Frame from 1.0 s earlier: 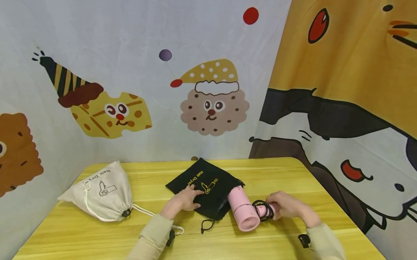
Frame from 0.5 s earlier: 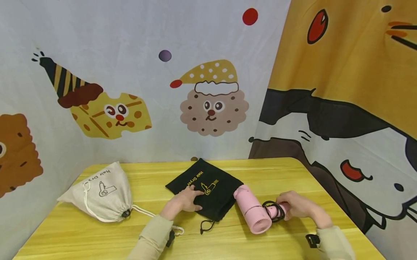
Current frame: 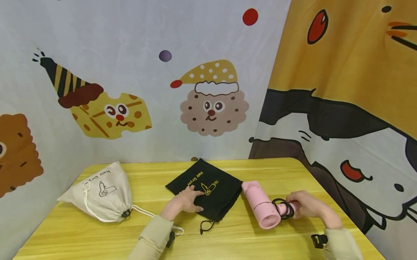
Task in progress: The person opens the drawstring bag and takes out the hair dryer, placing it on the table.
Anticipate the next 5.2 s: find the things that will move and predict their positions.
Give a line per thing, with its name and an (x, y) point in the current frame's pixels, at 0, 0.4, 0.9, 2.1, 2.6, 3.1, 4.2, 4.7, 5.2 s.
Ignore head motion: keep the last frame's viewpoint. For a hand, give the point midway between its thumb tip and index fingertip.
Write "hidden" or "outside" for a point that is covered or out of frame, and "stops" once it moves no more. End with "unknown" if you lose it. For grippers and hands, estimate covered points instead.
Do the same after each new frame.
pink hair dryer: (268, 206) (270, 202) (275, 182) (280, 175) (279, 175) (281, 180) stops
black drawstring bag: (206, 188) (206, 188) (206, 188) (206, 188) (206, 188) (211, 190) (212, 190) (218, 189) (230, 186)
beige drawstring bag: (102, 192) (102, 192) (102, 192) (102, 192) (102, 192) (102, 192) (101, 190) (102, 190) (113, 188)
right hand: (293, 214) (297, 212) (294, 201) (287, 192) (282, 188) (236, 188) (221, 205) (225, 204) (235, 201)

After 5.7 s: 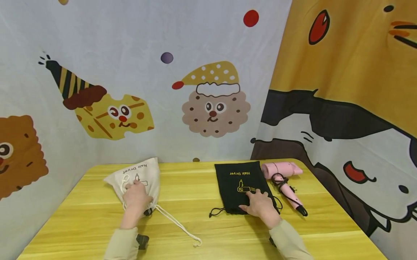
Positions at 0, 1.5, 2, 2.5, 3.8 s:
beige drawstring bag: (137, 183) (187, 184) (196, 184) stops
left hand: (143, 190) (187, 190) (197, 188) (198, 196) (193, 211)
right hand: (245, 201) (246, 201) (244, 201) (218, 201) (207, 210)

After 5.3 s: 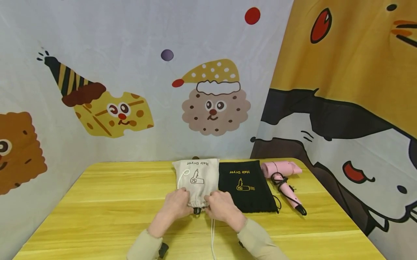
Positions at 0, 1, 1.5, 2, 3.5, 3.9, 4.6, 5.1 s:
left hand: (190, 209) (187, 209) (187, 208) (184, 208) (178, 207) stops
right hand: (210, 208) (211, 207) (213, 206) (215, 206) (221, 205) (220, 204) (222, 203) (223, 203)

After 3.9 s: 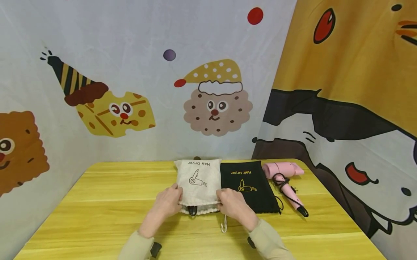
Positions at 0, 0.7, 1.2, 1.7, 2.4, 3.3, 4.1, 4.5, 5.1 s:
left hand: (179, 206) (178, 206) (177, 206) (175, 206) (172, 206) (173, 207) (177, 203) (185, 201) (192, 199)
right hand: (221, 205) (224, 204) (225, 203) (225, 203) (227, 203) (221, 205) (199, 200) (200, 189) (197, 187)

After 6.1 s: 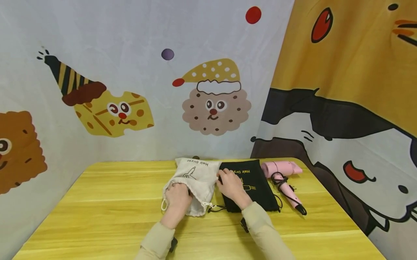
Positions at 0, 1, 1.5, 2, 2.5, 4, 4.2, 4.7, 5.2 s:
beige drawstring bag: (194, 183) (192, 189) (192, 191) (193, 191) (194, 193) (192, 195) stops
white hair dryer: hidden (171, 209) (167, 211) (165, 207) (163, 202) stops
left hand: (187, 194) (177, 195) (174, 196) (173, 200) (169, 200) stops
right hand: (218, 180) (227, 180) (227, 184) (230, 184) (234, 186) (197, 165) (192, 166) (198, 170) (203, 170)

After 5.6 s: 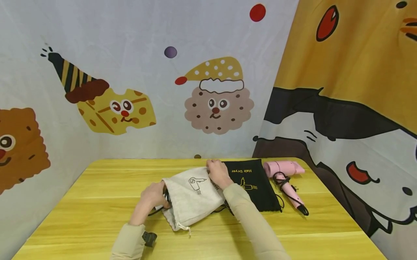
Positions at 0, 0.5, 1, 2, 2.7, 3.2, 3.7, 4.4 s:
beige drawstring bag: (194, 196) (194, 194) (196, 193) (194, 194) (191, 195) (191, 196) (190, 191) (186, 185)
white hair dryer: (164, 199) (162, 199) (162, 198) (162, 196) (156, 199) (152, 199) (151, 199) (153, 196)
left hand: (168, 200) (167, 196) (164, 200) (166, 194) (158, 200) (153, 202) stops
right hand: (208, 169) (212, 167) (216, 167) (207, 184) (206, 184) (206, 184) (207, 180) (207, 186)

